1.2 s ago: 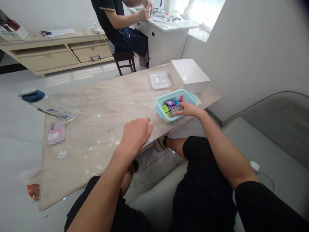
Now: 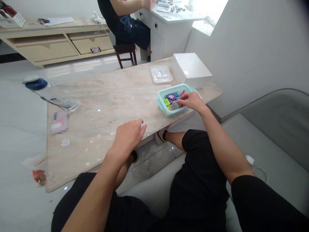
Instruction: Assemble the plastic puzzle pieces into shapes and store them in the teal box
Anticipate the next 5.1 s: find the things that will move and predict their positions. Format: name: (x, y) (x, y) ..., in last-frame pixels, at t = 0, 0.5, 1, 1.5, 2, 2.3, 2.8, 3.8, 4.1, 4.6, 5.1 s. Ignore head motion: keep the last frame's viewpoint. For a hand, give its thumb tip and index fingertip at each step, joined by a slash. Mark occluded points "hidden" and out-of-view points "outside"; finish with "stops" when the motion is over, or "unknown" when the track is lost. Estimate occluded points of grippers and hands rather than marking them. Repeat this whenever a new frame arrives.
solid grey puzzle tile: (177, 104) (179, 93) (134, 116) (126, 117) (126, 115) (119, 110) (127, 114) (127, 118) (126, 121) (92, 115) (87, 114)
left hand: (145, 126)/(142, 125) (141, 121)/(140, 117) (139, 121)/(133, 111) (131, 122)/(128, 112) (132, 120)/(127, 108) (121, 110)/(125, 110) (123, 112)/(135, 114) (128, 117)/(135, 119) (127, 119)/(134, 120) (98, 113)/(101, 111) (93, 114)/(98, 110)
right hand: (178, 101)/(180, 101) (181, 91)/(181, 93) (134, 114)/(137, 115) (127, 112)/(129, 118) (127, 109)/(128, 116) (128, 117)/(127, 104) (124, 126)/(117, 106) (126, 129)/(117, 113) (125, 130)/(116, 116) (104, 124)/(105, 114) (96, 121)/(96, 116)

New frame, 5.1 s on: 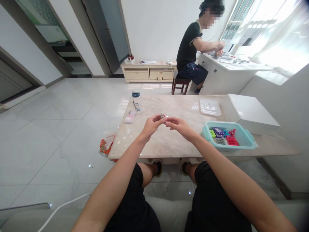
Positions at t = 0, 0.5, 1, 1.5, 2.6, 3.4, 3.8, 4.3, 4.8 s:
solid grey puzzle tile: (162, 117) (163, 119) (166, 124) (171, 127) (169, 123) (170, 122) (171, 123) (172, 122) (168, 123)
left hand: (167, 118)/(167, 117) (168, 122)/(166, 118) (166, 123)/(163, 123) (172, 123)/(170, 126) (169, 121)/(166, 121) (170, 121)/(166, 120) (172, 122)/(169, 121) (174, 123)/(171, 120) (171, 124)/(167, 121)
right hand: (166, 123)/(163, 119) (163, 126)/(161, 122) (168, 130)/(166, 122) (170, 132)/(169, 125) (169, 130)/(169, 122) (171, 125)/(168, 124) (172, 120)/(169, 123) (175, 118)/(172, 121) (172, 119)/(171, 122)

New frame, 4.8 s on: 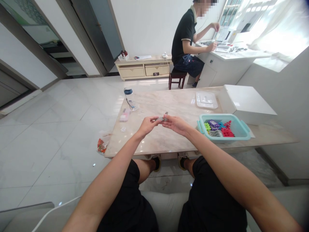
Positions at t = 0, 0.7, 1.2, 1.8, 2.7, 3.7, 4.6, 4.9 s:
solid grey puzzle tile: hidden (167, 118) (166, 120) (166, 121) (166, 123) (169, 121) (173, 121) (172, 116)
grey puzzle frame piece: hidden hidden hidden hidden hidden hidden (220, 128) (201, 115)
left hand: (163, 121)/(160, 118) (162, 126)/(161, 118) (163, 127)/(162, 118) (162, 127)/(162, 119) (163, 129)/(163, 121) (167, 126)/(162, 121) (171, 125)/(167, 119) (171, 120)/(167, 117)
right hand: (163, 116)/(163, 118) (166, 121)/(166, 116) (165, 124)/(162, 117) (165, 125)/(162, 117) (165, 127)/(161, 120) (218, 114)/(216, 115) (216, 126)/(222, 125) (197, 116)/(198, 113)

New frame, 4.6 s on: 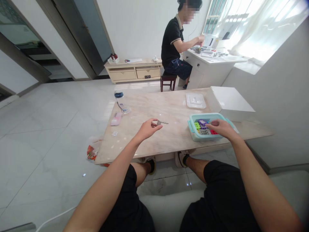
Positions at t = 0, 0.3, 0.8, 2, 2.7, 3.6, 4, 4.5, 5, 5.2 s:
solid grey puzzle tile: (157, 122) (156, 119) (152, 120) (153, 121) (154, 124) (153, 124) (152, 132) (151, 132) (151, 136) (152, 137)
grey puzzle frame piece: (209, 127) (190, 116) (158, 115) (165, 121) (166, 123) (165, 123) (161, 123) (162, 123) (162, 126) (162, 127)
left hand: (163, 126)/(159, 121) (162, 122)/(159, 119) (159, 122)/(156, 119) (157, 127)/(155, 118) (158, 129)/(157, 120) (158, 129)/(157, 121) (157, 125)/(157, 124) (155, 125)/(157, 126) (157, 129)/(158, 129) (157, 130)/(158, 132)
right hand: (205, 125)/(210, 124) (187, 117)/(188, 114) (159, 113)/(160, 111) (160, 128)/(159, 118) (160, 130)/(158, 121) (161, 130)/(160, 117) (158, 125)/(157, 124) (159, 125)/(157, 126) (158, 128)/(157, 129) (158, 129)/(156, 130)

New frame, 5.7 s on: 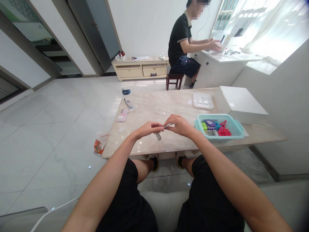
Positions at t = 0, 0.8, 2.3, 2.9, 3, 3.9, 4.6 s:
solid grey puzzle tile: (158, 136) (159, 136) (167, 129) (169, 129) (170, 130) (166, 131) (168, 132)
grey puzzle frame piece: (169, 126) (165, 124) (166, 119) (167, 116) (169, 117) (170, 118) (166, 118)
grey puzzle frame piece: hidden hidden (212, 131) (203, 111) (197, 110) (176, 110) (175, 111)
left hand: (165, 129)/(165, 131) (165, 130)/(165, 128) (169, 125)/(165, 117) (171, 122)/(167, 117) (172, 122)/(168, 117) (171, 125)/(169, 117) (169, 119)/(168, 118)
right hand: (164, 128)/(163, 128) (164, 128)/(161, 125) (211, 131)/(217, 133) (202, 113)/(202, 108) (196, 113)/(196, 106) (176, 113)/(175, 105) (174, 110)/(175, 110)

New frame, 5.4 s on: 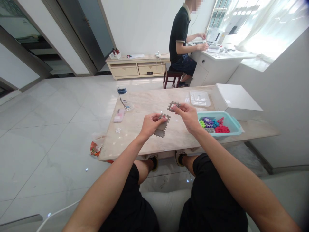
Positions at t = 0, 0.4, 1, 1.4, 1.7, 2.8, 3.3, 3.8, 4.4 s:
solid grey puzzle tile: (159, 133) (158, 133) (160, 135) (159, 134) (158, 135) (157, 134) (159, 133) (157, 133) (153, 135)
solid grey puzzle tile: (162, 126) (160, 127) (160, 129) (159, 128) (159, 128) (158, 127) (160, 127) (157, 127) (153, 130)
grey puzzle frame piece: (165, 119) (164, 120) (161, 123) (161, 121) (160, 121) (159, 120) (161, 120) (159, 120) (156, 123)
grey puzzle frame piece: (173, 107) (171, 108) (162, 113) (161, 114) (161, 113) (159, 114) (162, 114) (161, 114) (158, 117)
left hand: (169, 119)/(166, 119) (167, 121)/(163, 121) (164, 123)/(162, 124) (164, 121)/(162, 122) (164, 121)/(162, 123) (163, 122)/(161, 121) (164, 124)/(162, 122) (161, 125)/(160, 122) (156, 126)/(155, 126)
right hand: (172, 107)/(174, 107) (170, 109)/(172, 108) (160, 114)/(163, 114) (160, 114)/(162, 113) (159, 114)/(162, 113) (160, 119)/(162, 119) (163, 118)/(164, 119) (161, 120)/(163, 121) (162, 126)/(163, 122)

